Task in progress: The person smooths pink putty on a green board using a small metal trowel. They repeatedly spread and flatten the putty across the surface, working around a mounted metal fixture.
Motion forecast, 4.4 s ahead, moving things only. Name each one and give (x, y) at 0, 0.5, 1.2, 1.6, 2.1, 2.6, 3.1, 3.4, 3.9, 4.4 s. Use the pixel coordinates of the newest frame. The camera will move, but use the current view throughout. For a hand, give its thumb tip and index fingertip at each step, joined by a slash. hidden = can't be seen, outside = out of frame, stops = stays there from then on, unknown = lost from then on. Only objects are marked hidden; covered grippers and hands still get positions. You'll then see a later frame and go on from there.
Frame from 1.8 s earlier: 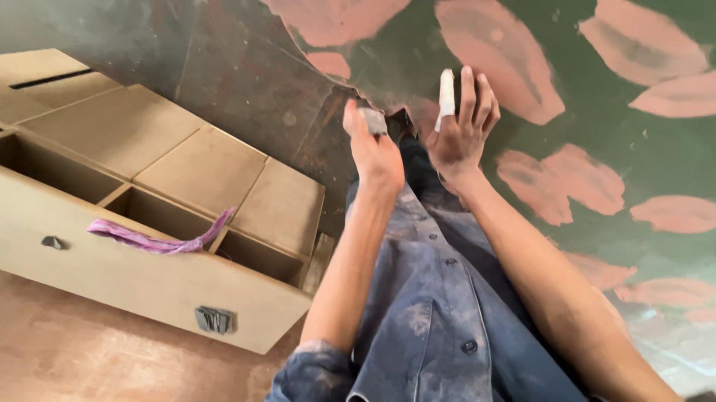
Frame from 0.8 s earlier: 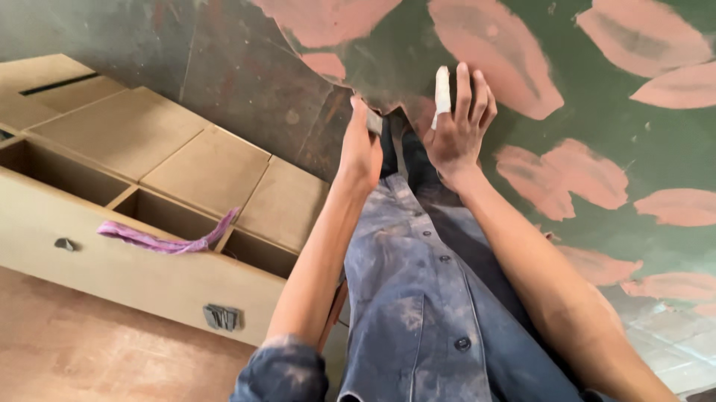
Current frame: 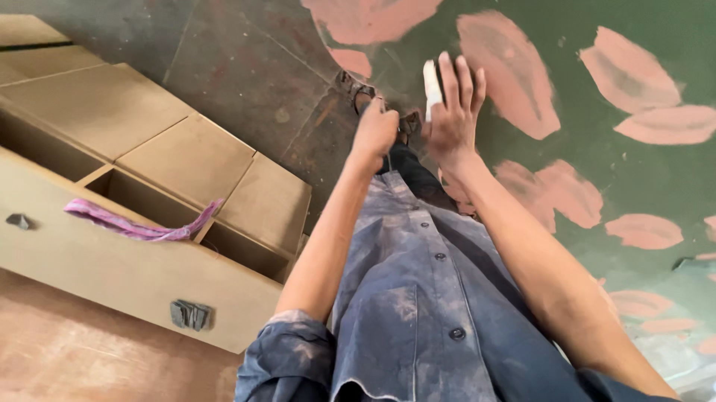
left hand: (392, 116)/(394, 93) (399, 118)/(385, 90) (405, 113)/(379, 86) (397, 112)/(391, 80) (393, 118)/(395, 105) (390, 115)/(385, 91) (359, 88)/(371, 76) (342, 89)/(353, 69) (342, 91)/(351, 80) (355, 86)/(355, 78)
right hand: (430, 100)/(436, 58) (420, 67)/(431, 21) (422, 66)/(433, 22) (421, 66)/(431, 22) (417, 69)/(428, 25) (416, 72)/(427, 30) (417, 72)/(430, 30) (418, 73)/(429, 30) (417, 73)/(429, 32) (400, 85)/(408, 43)

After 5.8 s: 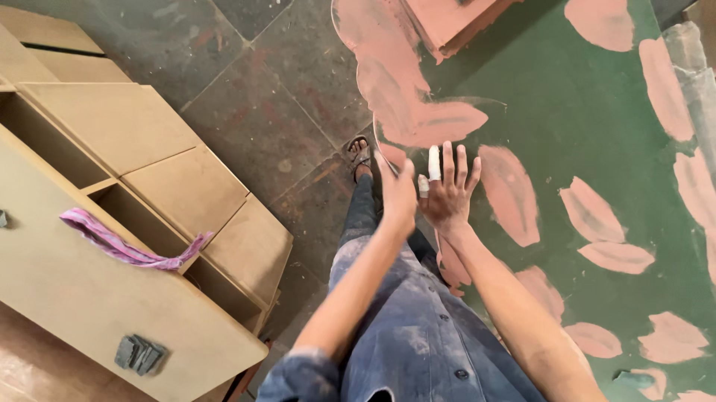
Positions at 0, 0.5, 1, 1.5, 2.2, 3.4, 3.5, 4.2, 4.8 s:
small folded gray sandpaper piece: (392, 166) (392, 169) (399, 150) (404, 177) (381, 117) (442, 246) (445, 252) (412, 228) (428, 187)
left hand: (409, 162)/(378, 149) (405, 160)/(378, 132) (416, 167)/(382, 127) (410, 181)/(391, 144) (386, 124)/(395, 112) (449, 237)/(431, 203) (450, 247)/(436, 213) (421, 239)/(413, 211) (404, 176)/(427, 162)
right hand: (421, 177)/(436, 149) (426, 178)/(442, 150) (437, 176)/(453, 147) (439, 174)/(457, 145) (430, 176)/(449, 146) (448, 166)/(447, 141) (452, 168)/(449, 144) (494, 257)/(510, 238) (491, 257)/(507, 239)

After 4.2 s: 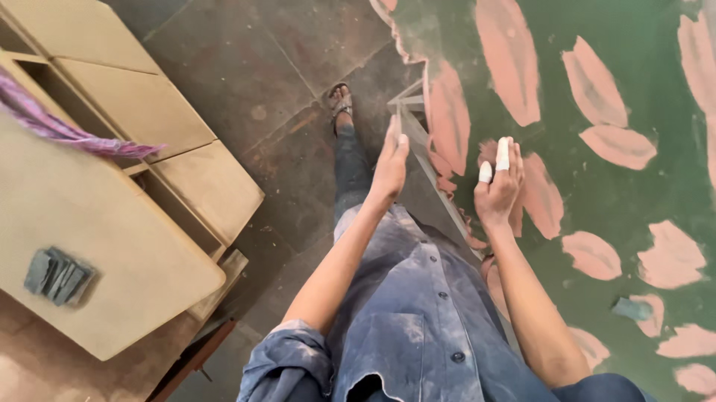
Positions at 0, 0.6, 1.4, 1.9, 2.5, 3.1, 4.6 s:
small folded gray sandpaper piece: (398, 123) (416, 68) (413, 85) (413, 89) (407, 108) (423, 102) (428, 92)
left hand: (408, 130)/(399, 106) (391, 50)/(417, 38) (409, 64)/(419, 62) (403, 75)/(410, 71) (405, 104)/(408, 93) (438, 101)/(421, 76) (451, 120)/(422, 95)
right hand: (486, 164)/(504, 139) (484, 161)/(501, 137) (465, 137)/(489, 113) (457, 113)/(479, 89) (457, 119)/(478, 96) (459, 112)/(484, 89) (463, 112)/(489, 89)

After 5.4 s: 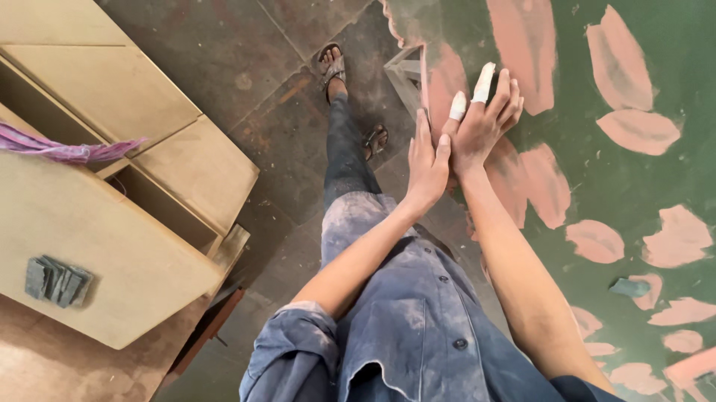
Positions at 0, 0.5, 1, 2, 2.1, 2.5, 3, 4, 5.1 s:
left hand: (446, 110)/(417, 84) (440, 99)/(417, 68) (447, 115)/(421, 81) (443, 133)/(416, 103) (447, 146)/(426, 112) (447, 136)/(425, 103) (448, 116)/(421, 81) (447, 107)/(419, 83) (452, 98)/(437, 109)

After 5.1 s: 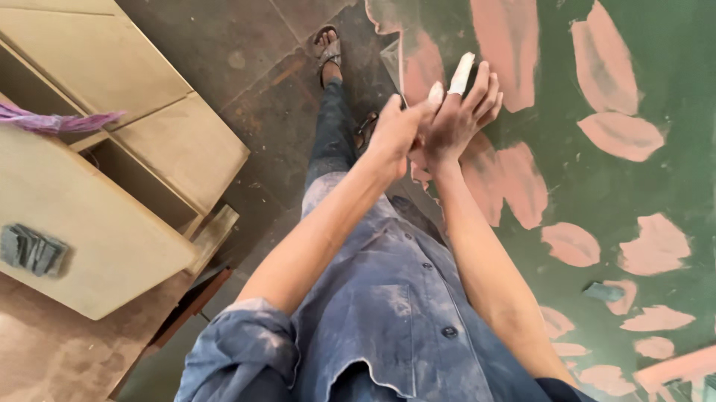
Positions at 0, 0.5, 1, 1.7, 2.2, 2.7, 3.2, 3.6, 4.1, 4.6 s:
small folded gray sandpaper piece: (403, 107) (394, 58) (404, 144) hidden hidden hidden (393, 158) (384, 162) (380, 155) (372, 166)
left hand: (434, 90)/(420, 100) (438, 85)/(406, 53) (430, 131)/(396, 106) (411, 99)/(404, 101) (392, 108)/(399, 109) (384, 109)/(398, 110) (403, 128)/(402, 131) (377, 137)/(380, 134) (376, 128)/(387, 126) (369, 152)/(350, 132)
right hand: (439, 84)/(471, 59) (439, 88)/(468, 62) (438, 82)/(469, 56) (435, 122)/(459, 94) (428, 120)/(453, 91) (426, 116)/(453, 86) (425, 120)/(453, 90) (423, 121)/(449, 91) stops

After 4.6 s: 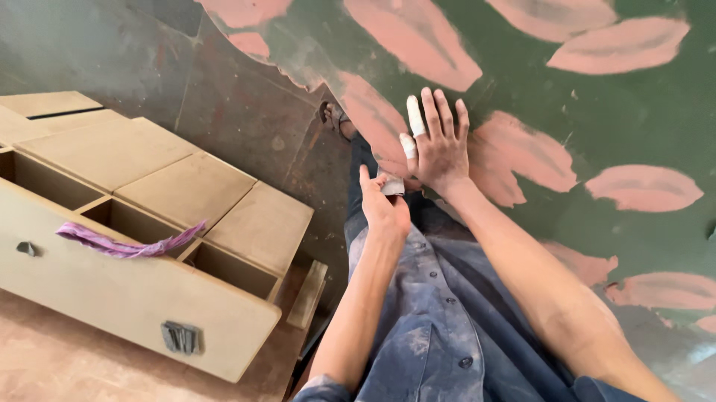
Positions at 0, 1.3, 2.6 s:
small folded gray sandpaper piece: (393, 186) (389, 183) (377, 178)
left hand: (381, 177)/(364, 166) (367, 172)/(384, 162) (361, 149)/(386, 137)

